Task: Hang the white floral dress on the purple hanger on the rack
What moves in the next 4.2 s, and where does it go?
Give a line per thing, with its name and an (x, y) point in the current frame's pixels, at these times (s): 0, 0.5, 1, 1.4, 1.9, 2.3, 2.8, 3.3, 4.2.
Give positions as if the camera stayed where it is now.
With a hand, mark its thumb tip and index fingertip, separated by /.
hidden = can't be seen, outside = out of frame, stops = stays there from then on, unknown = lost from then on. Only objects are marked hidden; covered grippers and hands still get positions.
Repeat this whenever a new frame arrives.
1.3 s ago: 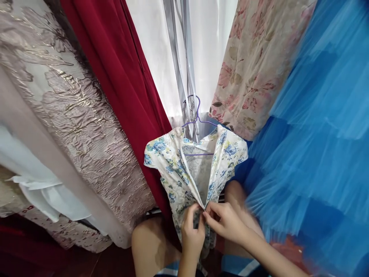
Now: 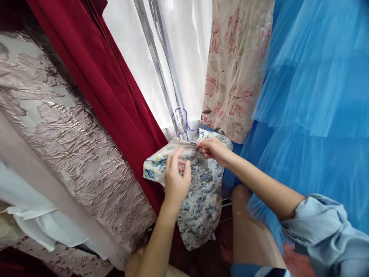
white dress with blue floral print: (199, 189) (195, 183) (207, 179) (224, 176) (207, 211) (213, 209) (216, 200) (200, 187) (194, 193)
left hand: (189, 164)/(187, 151) (172, 142)/(174, 141) (165, 169)/(164, 172) (207, 176)/(211, 179) (201, 179)/(202, 176) (191, 204)/(190, 212) (163, 194)/(167, 190) (154, 161)/(155, 162) (170, 143)/(173, 140)
right hand: (197, 144)/(199, 148) (194, 160)/(200, 164) (206, 189)/(212, 193) (200, 195)/(197, 189) (199, 183)/(206, 190) (220, 162)/(216, 171) (238, 154)/(232, 162) (224, 165)/(220, 156) (215, 162)/(213, 162)

